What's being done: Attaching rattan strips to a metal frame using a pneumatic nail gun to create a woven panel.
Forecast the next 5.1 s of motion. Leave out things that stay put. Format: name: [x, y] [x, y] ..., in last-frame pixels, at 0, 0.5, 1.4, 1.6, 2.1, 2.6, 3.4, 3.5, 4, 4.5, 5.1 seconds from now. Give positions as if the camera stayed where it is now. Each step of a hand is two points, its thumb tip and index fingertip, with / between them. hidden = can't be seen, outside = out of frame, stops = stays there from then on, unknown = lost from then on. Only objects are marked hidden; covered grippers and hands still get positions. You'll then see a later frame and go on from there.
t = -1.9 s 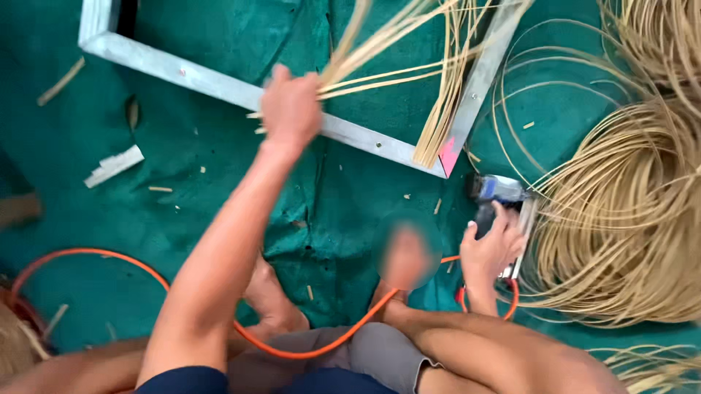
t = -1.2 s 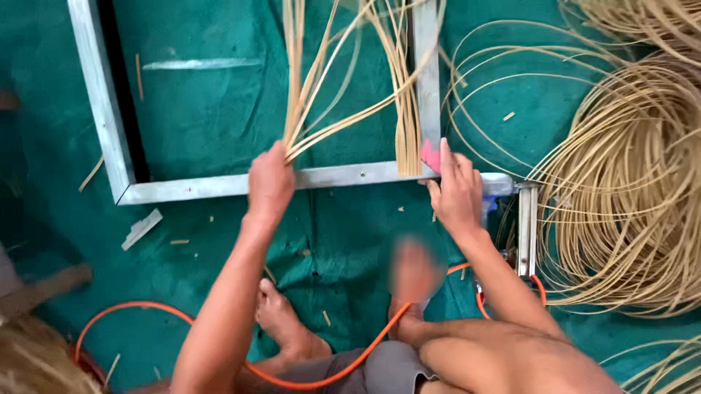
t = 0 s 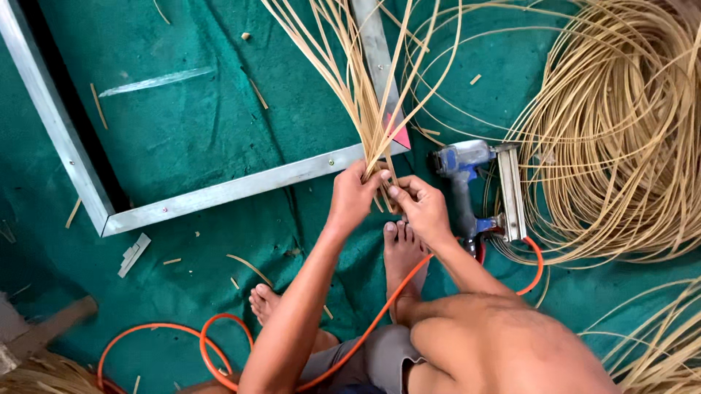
blue and grey pneumatic nail gun: [474, 186] [474, 186] [474, 186] [474, 186] [474, 186] [474, 186] [474, 186] [474, 186] [474, 186] [466, 182] [406, 172]
bunch of tan rattan strips: [375, 131] [379, 137] [376, 140] [373, 137] [373, 137] [375, 135] [374, 136] [373, 136] [342, 106] [353, 103] [351, 98]
left hand: [391, 169]/[386, 171] [395, 173]/[381, 183] [400, 184]/[407, 186] [398, 177]/[388, 182] [402, 176]/[392, 177] [397, 182]/[389, 178] [401, 183]/[384, 190] [397, 186]/[379, 191] [356, 147]/[340, 150] [359, 142]/[349, 140] [360, 143]/[349, 141]
right hand: [393, 189]/[390, 189] [385, 196]/[392, 198] [396, 205]/[392, 215] [395, 198]/[388, 199] [391, 195]/[391, 191] [395, 192]/[391, 194] [395, 197]/[392, 202] [392, 195]/[389, 202] [434, 181]/[425, 172] [443, 197]/[472, 190] [411, 189]/[411, 167]

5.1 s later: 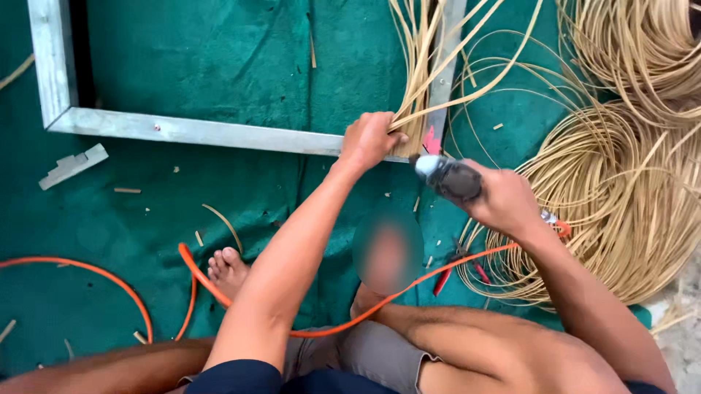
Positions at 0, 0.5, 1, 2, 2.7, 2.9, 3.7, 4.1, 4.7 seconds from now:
blue and grey pneumatic nail gun: [462, 184] [449, 165] [450, 167] [447, 161] [452, 188] [479, 206] [482, 201] stops
bunch of tan rattan strips: [414, 96] [413, 99] [416, 100] [415, 103] [415, 101] [408, 95] [425, 127] [429, 139] [425, 140]
left hand: [404, 140]/[391, 134] [400, 139]/[389, 134] [400, 140]/[392, 135] [401, 139]/[390, 134] [402, 140]/[389, 135] [408, 125]/[389, 124] [426, 158]/[433, 162] [438, 183]/[428, 189] [427, 182]/[413, 188]
right hand: [454, 200]/[459, 180] [444, 179]/[450, 162] [452, 178]/[453, 166] [448, 171]/[453, 161] [441, 202]/[450, 163] [462, 221]/[486, 185] [454, 192]/[451, 172] [413, 201]/[413, 194] [413, 200]/[413, 192]

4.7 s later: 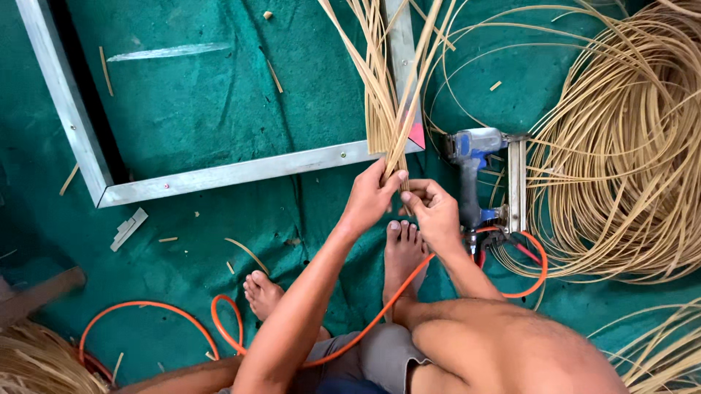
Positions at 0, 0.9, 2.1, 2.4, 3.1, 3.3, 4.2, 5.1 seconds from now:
bunch of tan rattan strips: [396, 131] [390, 134] [385, 133] [389, 136] [391, 136] [385, 137] [342, 106] [364, 101]
left hand: [406, 174]/[395, 183] [400, 172]/[392, 180] [400, 176]/[390, 176] [413, 182]/[403, 186] [412, 180]/[402, 180] [408, 179]/[403, 181] [354, 148]/[342, 152] [367, 137]/[358, 135]
right hand: [403, 194]/[402, 186] [405, 195]/[403, 193] [404, 197]/[402, 196] [400, 197]/[397, 193] [404, 193]/[400, 192] [401, 196]/[400, 195] [359, 129]/[358, 126] [364, 162]/[372, 138]

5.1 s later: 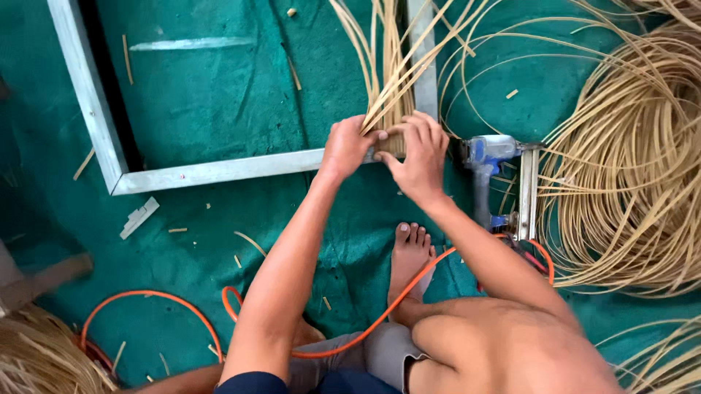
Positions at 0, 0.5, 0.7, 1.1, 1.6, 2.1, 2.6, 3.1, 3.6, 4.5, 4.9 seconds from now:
blue and grey pneumatic nail gun: [496, 181] [496, 181] [496, 181] [496, 181] [501, 169] [428, 150] [423, 147] [430, 146] [433, 143] [437, 137] [430, 148]
right hand: [379, 157]/[390, 133] [382, 152]/[390, 135] [381, 155]/[390, 136] [422, 157]/[433, 148] [485, 190]/[511, 162] [419, 170]/[442, 158] [413, 162]/[431, 156] [421, 168]/[441, 156] [416, 165]/[440, 153] [420, 157]/[442, 149] [417, 162]/[420, 146]

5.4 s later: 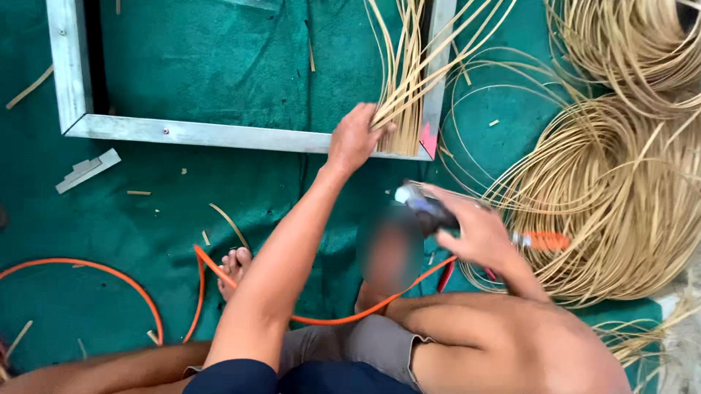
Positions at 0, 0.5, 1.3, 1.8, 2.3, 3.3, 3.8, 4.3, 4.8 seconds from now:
blue and grey pneumatic nail gun: [440, 214] [457, 218] stops
bunch of tan rattan strips: [398, 93] [353, 76] [413, 114] [407, 120] [416, 130] [381, 107] [391, 104] [375, 113] [376, 118]
rectangular silver metal frame: [252, 38] [252, 38] [252, 38] [252, 38] [316, 28] [321, 34] stops
left hand: [392, 127]/[377, 120] [356, 107]/[362, 106] [422, 157]/[417, 165] [417, 162]/[407, 159] [369, 163]/[378, 134] [425, 3]/[425, 20] unknown
right hand: [436, 235]/[423, 188] [446, 171]/[453, 153] [413, 192]/[404, 183] [399, 177]/[395, 173] [409, 172]/[398, 169] [367, 212]/[361, 227] [392, 158]/[383, 174] [391, 182]/[387, 185] [393, 181]/[387, 183]

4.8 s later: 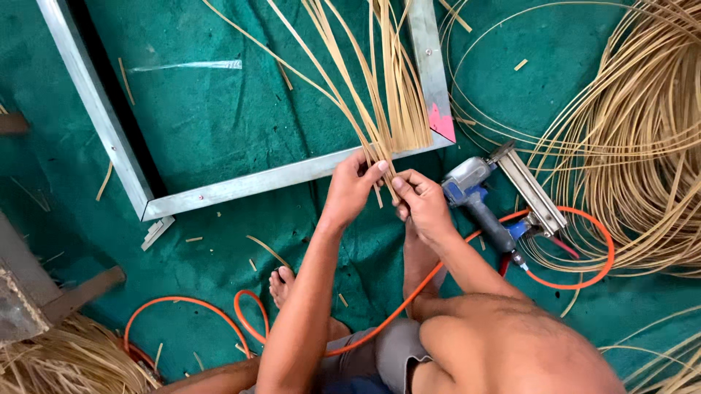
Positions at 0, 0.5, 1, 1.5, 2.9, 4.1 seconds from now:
left hand: [387, 162]/[384, 167] [383, 166]/[380, 170] [386, 167]/[383, 159] [389, 168]/[378, 144] [400, 170]/[394, 169] [392, 162]/[376, 166]

